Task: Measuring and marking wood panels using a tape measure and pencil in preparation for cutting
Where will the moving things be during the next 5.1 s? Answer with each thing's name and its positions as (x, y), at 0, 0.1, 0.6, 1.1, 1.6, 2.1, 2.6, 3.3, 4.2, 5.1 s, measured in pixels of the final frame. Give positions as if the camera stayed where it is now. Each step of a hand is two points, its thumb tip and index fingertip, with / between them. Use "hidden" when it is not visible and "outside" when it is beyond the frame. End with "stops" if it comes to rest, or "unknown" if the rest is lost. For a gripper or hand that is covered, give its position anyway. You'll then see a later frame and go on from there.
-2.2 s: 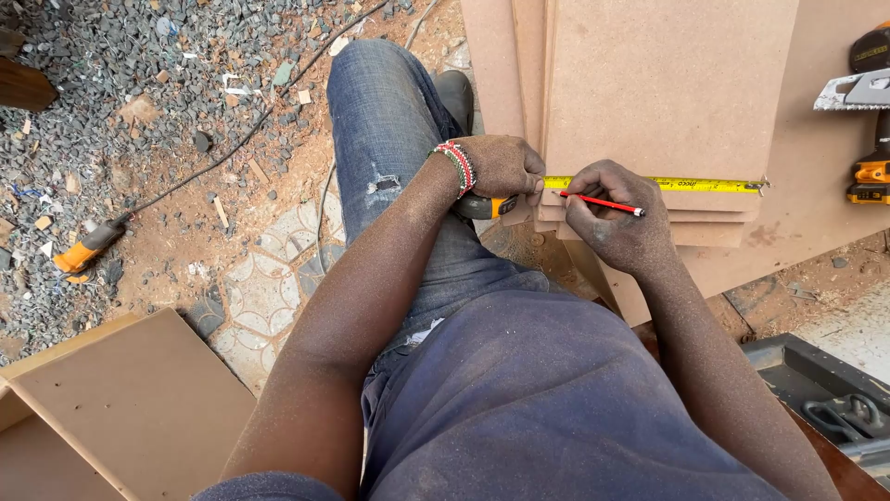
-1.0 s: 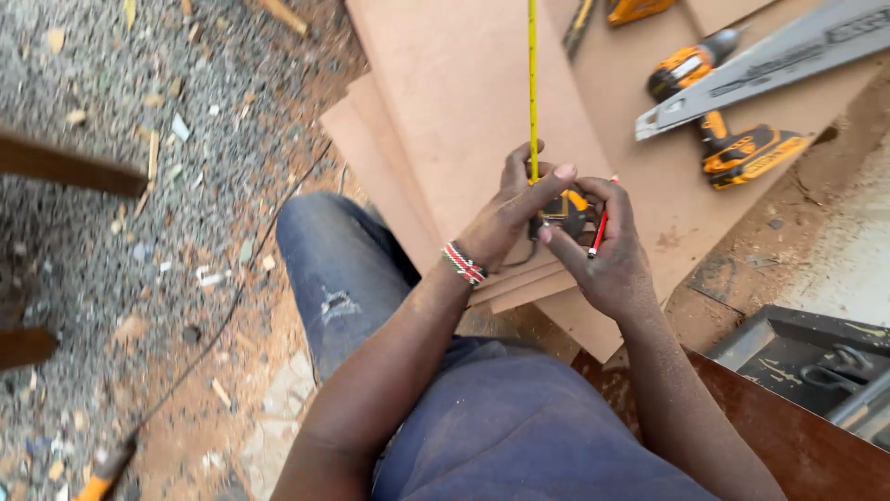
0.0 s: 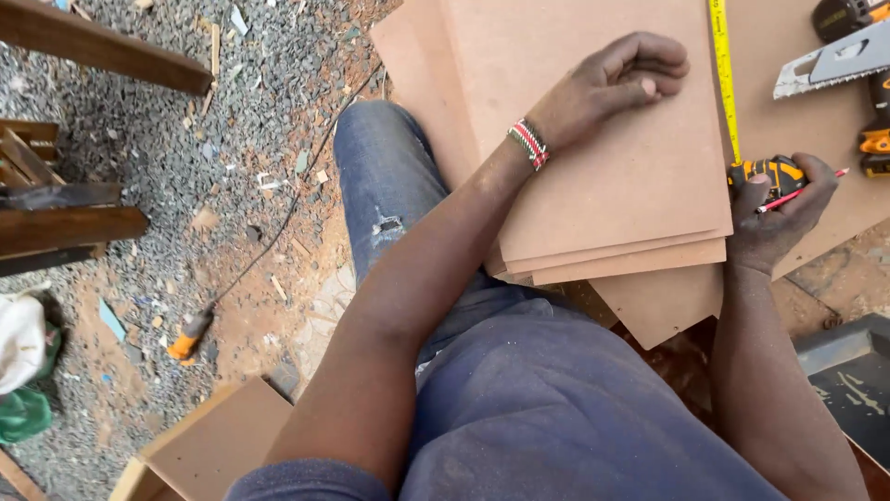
yellow and black tape measure: (768, 181) (768, 177) (786, 167) (779, 161) (747, 147) (740, 152) (733, 162) (728, 168) (765, 143) (811, 124)
red pencil: (798, 193) (796, 190) (810, 180) (803, 174) (776, 149) (770, 158) (764, 170) (758, 179) (792, 150) (874, 120)
left hand: (653, 94)/(677, 56) (626, 120)/(644, 92) (510, 227)/(497, 226) (503, 225)/(488, 222) (521, 200)/(496, 216) outside outside outside outside (513, 129)/(487, 91)
right hand: (762, 179)/(796, 158) (761, 169)/(793, 156) (772, 169)/(804, 149) (769, 162)/(800, 139) (739, 141)/(769, 119) (719, 151)/(772, 123) (715, 168)/(759, 142) (714, 175)/(751, 149) (751, 142)/(771, 139) (802, 121)/(862, 96)

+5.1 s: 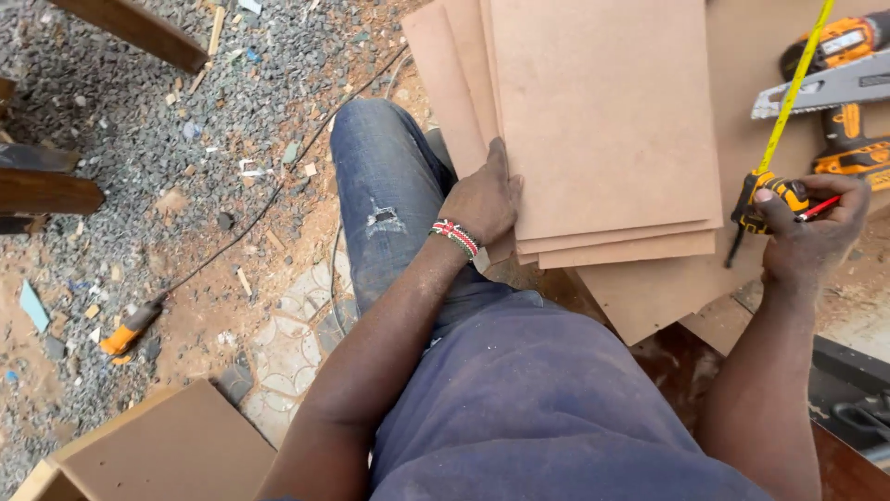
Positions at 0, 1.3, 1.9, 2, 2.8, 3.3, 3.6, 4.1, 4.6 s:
yellow and black tape measure: (772, 202) (739, 198) (739, 198) (739, 198) (739, 198) (739, 198) (743, 141) (750, 173) (744, 192)
red pencil: (823, 206) (698, 163) (710, 184) (722, 195) hidden hidden (774, 114) (766, 161) (771, 189)
rectangular MDF panel: (601, 84) (587, 62) (569, 18) outside outside outside outside hidden hidden
left hand: (513, 180)/(491, 142) (499, 180)/(496, 120) (451, 160)/(437, 109) (456, 159)/(443, 116) (655, 9)/outside (659, 5)/outside (656, 11)/outside (539, 80)/(464, 61) (525, 109)/(489, 76)
right hand: (765, 199)/(814, 185) (661, 170)/(694, 136) (671, 180)/(662, 135) (687, 183)/(680, 115) outside outside (746, 101)/(748, 94) (739, 156)/(735, 145) (728, 203)/(763, 173)

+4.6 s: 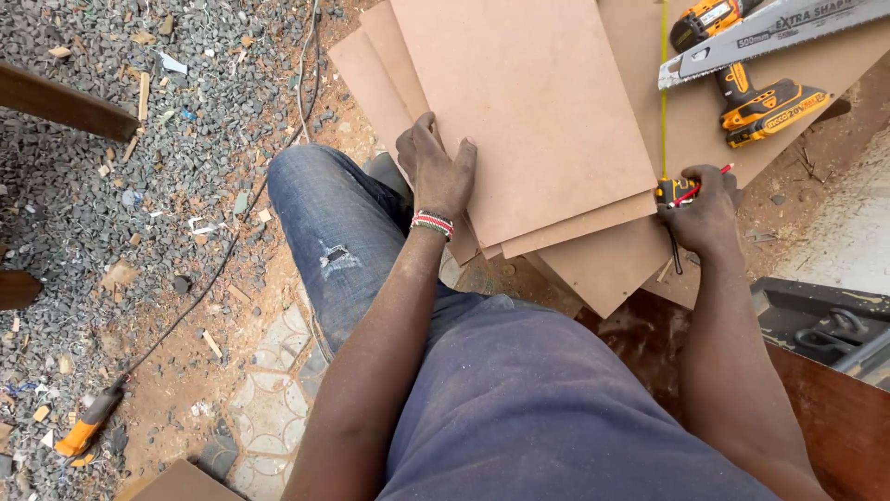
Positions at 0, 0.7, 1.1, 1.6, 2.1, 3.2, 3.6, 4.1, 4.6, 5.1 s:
yellow and black tape measure: (674, 193) (541, 204) (456, 232) (454, 241) (456, 233) (461, 239) (533, 172) (720, 200) (673, 135) (673, 135)
red pencil: (697, 189) (734, 121) (714, 153) (702, 168) (689, 172) (713, 169) (664, 169) (733, 214) (699, 180) (708, 270)
hand saw with yellow and black handle: (786, 28) (786, 28) (786, 28) (786, 28) (786, 28) (786, 28) (786, 28) outside outside outside
left hand: (468, 143)/(430, 116) (562, 169)/(571, 170) (482, 230)/(471, 234) (475, 240)/(464, 241) (468, 236)/(463, 236) (485, 229)/(465, 237) (551, 142)/(520, 108) (671, 88)/(639, 63) (674, 78)/(649, 73) outside/(693, 19)
right hand: (663, 206)/(687, 175) (695, 103)/(721, 74) (687, 139)/(702, 138) (661, 178)/(678, 154) (660, 169)/(666, 162) (686, 151)/(692, 152) (636, 150)/(621, 132) (700, 195)/(730, 185) (682, 159)/(700, 151) (688, 253)/(698, 240)

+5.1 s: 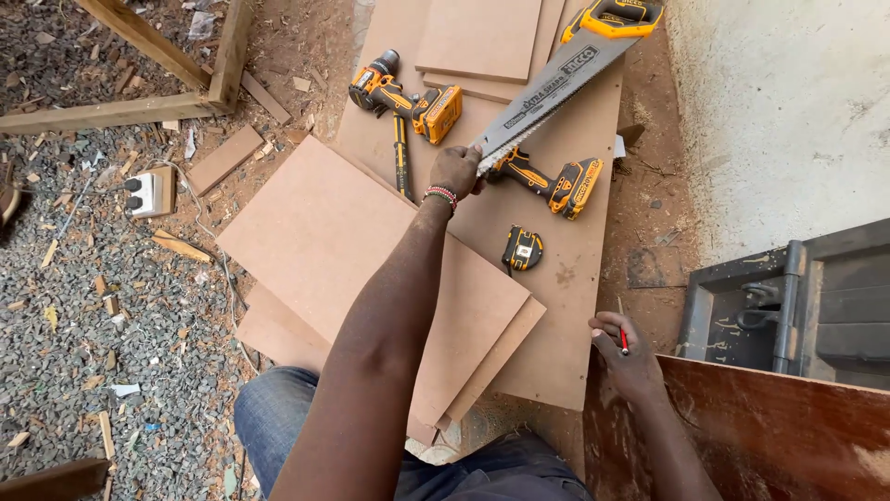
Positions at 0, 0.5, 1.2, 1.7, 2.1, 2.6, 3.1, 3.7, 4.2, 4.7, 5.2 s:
red pencil: (623, 337) (630, 360) (661, 279) (536, 407) (499, 438) (476, 437) (476, 446) (521, 394) (519, 401) stops
hand saw with yellow and black handle: (563, 77) (548, 51) (404, 251) (367, 374) (399, 353) (389, 345) (386, 357) (398, 361) stops
left hand: (478, 151)/(483, 163) (443, 108)/(459, 94) (58, 184)/(116, 192) (193, 255)/(223, 251) (302, 257)/(278, 256) (429, 403)/(396, 352) (470, 432)/(404, 380) (480, 415)/(409, 381) (476, 420)/(409, 384) stops
right hand: (596, 332)/(600, 314) (603, 355)/(604, 339) (665, 264)/(642, 250) (523, 447)/(493, 396) (493, 481)/(491, 426) (491, 461)/(475, 425) (486, 453)/(478, 432) (494, 432)/(522, 383) (490, 422)/(510, 391) (483, 424)/(510, 387) (488, 423)/(512, 382)

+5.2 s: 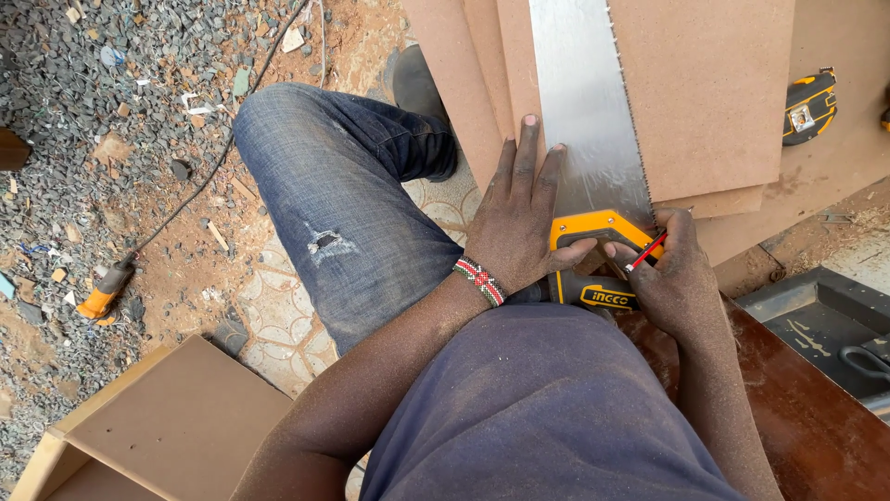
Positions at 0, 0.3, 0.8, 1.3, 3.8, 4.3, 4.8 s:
red pencil: (648, 250) (664, 248) (602, 179) (572, 185) hidden (598, 114) (573, 158)
hand saw with yellow and black handle: (590, 118) (594, 116) (594, 107) (594, 100) (577, 64) (574, 78) (583, 83)
left hand: (599, 239)/(556, 147) (599, 238)/(561, 146) (599, 242)/(564, 147) (601, 242)/(566, 148) (594, 221)/(554, 125) (596, 229)/(553, 132) (596, 231)/(546, 135)
right hand: (605, 246)/(654, 226) (631, 245)/(659, 252) (582, 203)/(578, 200) (550, 206)/(579, 211) unknown

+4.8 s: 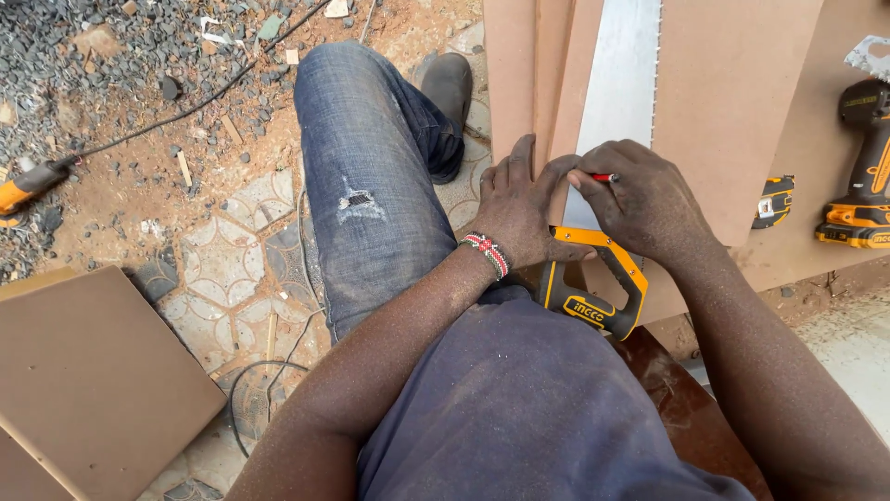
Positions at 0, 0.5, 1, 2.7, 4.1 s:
red pencil: (601, 178) (604, 160) (618, 124) hidden outside
hand saw with yellow and black handle: (619, 118) (620, 115) (617, 97) outside outside
left hand: (593, 253)/(571, 155) (593, 254)/(574, 153) (594, 251)/(592, 183) outside outside
right hand: (577, 177)/(580, 177) (585, 163)/(590, 162) (592, 122)/(599, 128) outside outside

